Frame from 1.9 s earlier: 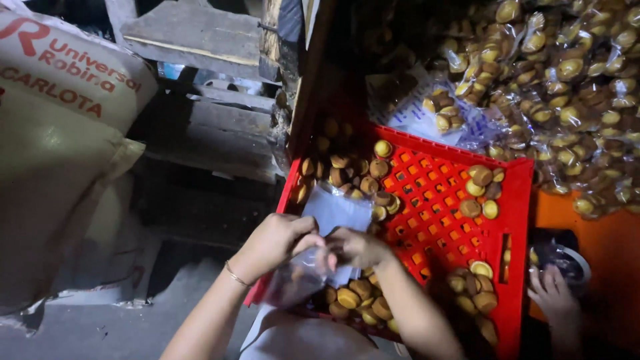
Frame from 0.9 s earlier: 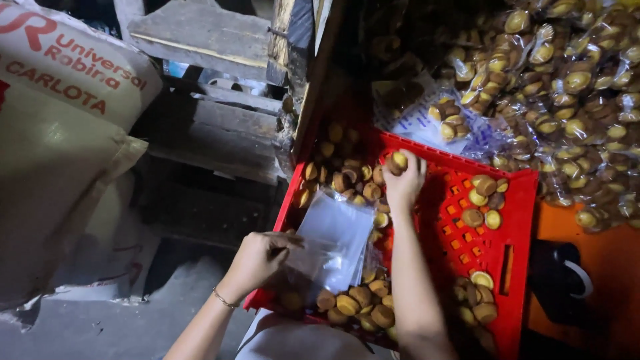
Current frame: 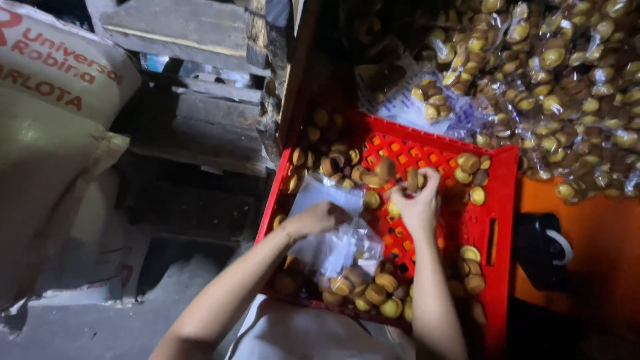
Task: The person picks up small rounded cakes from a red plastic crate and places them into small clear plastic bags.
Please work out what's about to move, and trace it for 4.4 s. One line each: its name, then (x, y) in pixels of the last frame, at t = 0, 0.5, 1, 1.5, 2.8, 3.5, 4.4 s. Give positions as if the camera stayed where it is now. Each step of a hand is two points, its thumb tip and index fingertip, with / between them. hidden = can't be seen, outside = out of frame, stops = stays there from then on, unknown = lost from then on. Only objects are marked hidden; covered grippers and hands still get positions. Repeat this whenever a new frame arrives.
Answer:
small clear plastic bag: (345, 252) (332, 278) (329, 276) (324, 269) (332, 239) (335, 232) (536, 256)
handful of small round cakes: (412, 181) (407, 206) (407, 175) (393, 173) (331, 233) (338, 229) (530, 259)
left hand: (346, 221)/(352, 221) (316, 254)/(332, 250) (306, 255)/(322, 249) (301, 249)/(318, 241) (320, 250)/(336, 220) (331, 239)/(349, 208) (312, 253)/(323, 250)
right hand: (395, 191)/(423, 173) (411, 220)/(414, 199) (397, 181)/(419, 163) (380, 184)/(396, 161) (361, 197)/(374, 179) (373, 213)/(385, 201) (550, 246)/(551, 250)

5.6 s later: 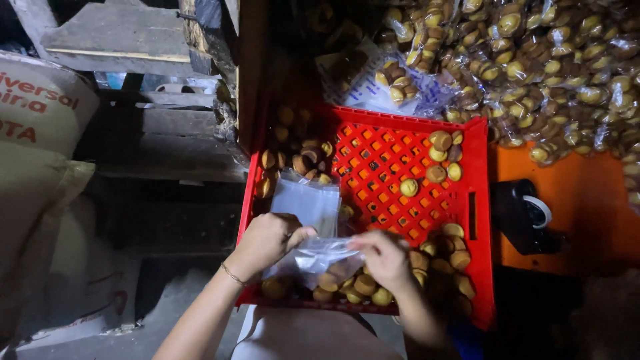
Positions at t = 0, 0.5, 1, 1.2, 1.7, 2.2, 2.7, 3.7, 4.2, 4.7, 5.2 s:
small clear plastic bag: (322, 260) (309, 257) (300, 252) (307, 262) (319, 272) (304, 249) (265, 239) (346, 229) (510, 216) (507, 208) hidden
small clear plastic bag: hidden hidden hidden hidden hidden hidden hidden hidden (301, 233) (343, 249) (302, 244)
handful of small round cakes: (442, 157) (444, 154) (447, 162) (443, 166) (420, 162) (302, 229) (266, 228) (343, 231) (504, 218) (502, 208) hidden
left hand: (314, 233)/(295, 241) (289, 232)/(298, 229) (268, 240)/(291, 236) (287, 245)/(309, 242) (308, 244)/(328, 228) (318, 234)/(321, 210) (276, 238)/(284, 201) (336, 220)/(335, 206) (289, 242)/(293, 243) (332, 264)/(331, 270) (277, 236)/(294, 225)
right hand: (363, 238)/(355, 238) (428, 166)/(442, 159) (440, 163)/(458, 155) (431, 176)/(451, 157) (402, 172)/(423, 149) (318, 250)/(313, 239) (309, 168)/(313, 154) (362, 226)/(358, 212) (509, 214)/(510, 208) (345, 214)/(342, 211) (437, 175)/(452, 164)

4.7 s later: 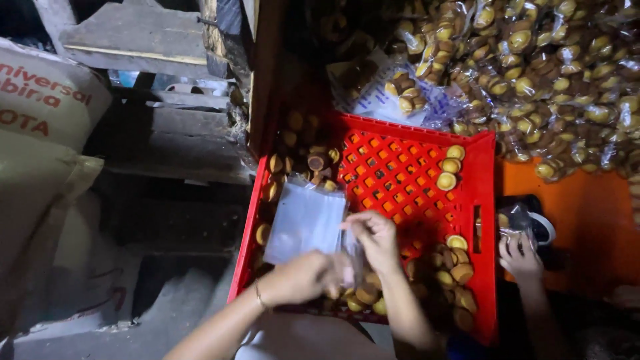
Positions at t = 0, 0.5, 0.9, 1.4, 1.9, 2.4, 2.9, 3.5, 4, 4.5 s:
small clear plastic bag: (348, 258) (306, 251) (305, 250) (313, 249) (309, 250) (293, 265) (297, 246) (290, 246) (298, 234) (315, 250)
handful of small round cakes: (451, 167) (449, 166) (445, 161) (454, 151) (358, 153) (307, 158) (312, 226) (283, 241) (293, 232) (314, 249)
small round cake: hidden hidden hidden hidden hidden hidden hidden (323, 174) (366, 173) hidden
left hand: (336, 273)/(335, 278) (282, 242)/(299, 232) (276, 245)/(298, 237) (285, 246)/(306, 242) (281, 249)/(304, 244) (276, 250)/(292, 239) (307, 240)/(314, 217) (285, 259)/(300, 230) (294, 244)/(306, 214) (309, 253)/(327, 224)
right hand: (351, 223)/(347, 219) (442, 188)/(458, 177) (445, 167)/(454, 157) (442, 152)/(464, 146) (348, 164)/(359, 150) (316, 168)/(299, 152) (319, 239)/(314, 209) (332, 170)/(323, 163) (372, 179)/(378, 167) (363, 182)/(363, 169)

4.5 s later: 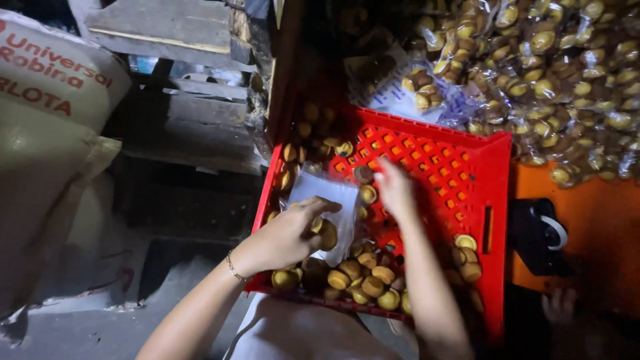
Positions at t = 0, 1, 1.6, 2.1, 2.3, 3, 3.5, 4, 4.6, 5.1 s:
small clear plastic bag: (325, 234) (542, 255) (528, 229) hidden hidden hidden hidden hidden hidden hidden
small clear plastic bag: hidden (320, 215) (332, 228) (339, 238) (346, 250) (300, 234) (306, 235) (305, 234) (318, 227) (313, 226)
handful of small round cakes: (324, 232) (532, 252) (520, 232) hidden hidden hidden hidden hidden hidden hidden
handful of small round cakes: hidden hidden hidden hidden (342, 147) (336, 148) (310, 128) (319, 123) (347, 134) (324, 216)
left hand: (318, 238)/(337, 211) (308, 244)/(314, 237) (322, 233)/(314, 219) (332, 240)/(340, 243) (347, 247)/(344, 246) (270, 230)/(281, 221) (274, 237)/(292, 227) (270, 237)/(290, 228) (294, 222)/(311, 208) (315, 227)/(326, 207)
right hand: (373, 176)/(374, 163) (534, 268)/(512, 257) (401, 255)/(398, 258) (399, 265)/(396, 266) (374, 254)/(389, 232) (344, 160)/(347, 137) (319, 118)/(323, 103) (315, 121)/(330, 106) (327, 141)/(358, 117) (329, 232)/(333, 204)

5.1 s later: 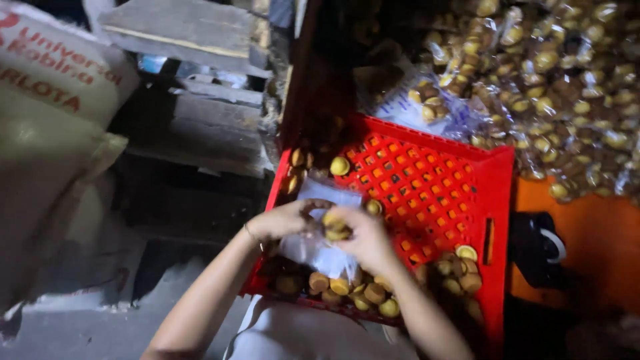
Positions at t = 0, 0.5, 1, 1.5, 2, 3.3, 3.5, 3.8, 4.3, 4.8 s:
small clear plastic bag: (322, 235) (336, 245) (346, 235) (348, 234) (544, 259) hidden hidden hidden hidden hidden
small clear plastic bag: hidden hidden hidden hidden (327, 226) (288, 240) (285, 235) (280, 234) (289, 245) (304, 246)
handful of small round cakes: (336, 226) (339, 244) (347, 240) (352, 236) (541, 263) hidden hidden hidden hidden hidden
handful of small round cakes: hidden hidden hidden hidden hidden (325, 140) (328, 146) (366, 139) (349, 120) (353, 138)
left hand: (324, 237)/(334, 217) (332, 257)/(349, 228) (335, 245)/(351, 217) (353, 243)/(360, 218) (289, 258)/(297, 265) (255, 240)/(261, 238) (260, 245)/(264, 237) (246, 250)/(259, 240) (259, 256)/(281, 258) (276, 257)/(302, 250)
right hand: (336, 242)/(340, 214) (374, 207)/(383, 195) (370, 213)/(370, 204) (346, 243)/(353, 237) (561, 251)/(561, 261) (321, 150)/(329, 135) (338, 148)/(335, 146) (359, 154)/(370, 135) (340, 134)/(366, 114) (353, 151)/(359, 134)

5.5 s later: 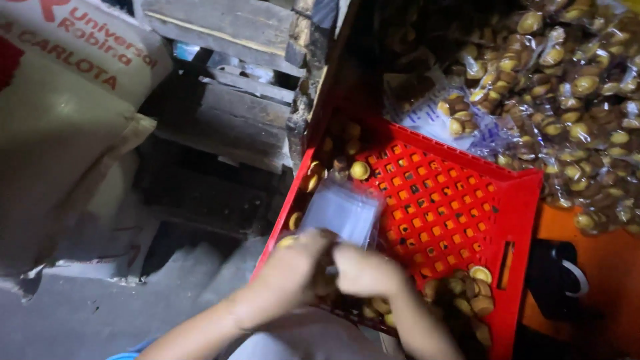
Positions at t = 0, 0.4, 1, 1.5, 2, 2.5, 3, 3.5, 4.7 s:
small clear plastic bag: (322, 268) (288, 270) (325, 247) (377, 241) (554, 292) (556, 276) hidden hidden hidden
small clear plastic bag: hidden hidden hidden hidden (344, 226) (347, 250) (279, 242) (287, 261) (351, 262)
handful of small round cakes: (312, 258) (286, 268) (326, 248) (373, 243) (551, 290) (548, 277) hidden hidden hidden
handful of small round cakes: hidden hidden hidden hidden hidden hidden hidden (354, 137) (407, 171)
left hand: (327, 274)/(339, 245) (283, 274)/(307, 236) (314, 250)/(340, 211) (361, 233)/(369, 234) (348, 226)/(355, 211) (355, 245)/(337, 242) (237, 231)/(251, 217) (261, 241)/(273, 230) (330, 244)/(340, 227)
right hand: (322, 269)/(317, 243) (340, 192)/(337, 177) (359, 182)/(365, 161) (371, 250)/(378, 240) (554, 292)/(549, 272) (365, 245)/(358, 234) (310, 202)/(310, 191) (357, 142)/(368, 120) (383, 189)/(415, 158)

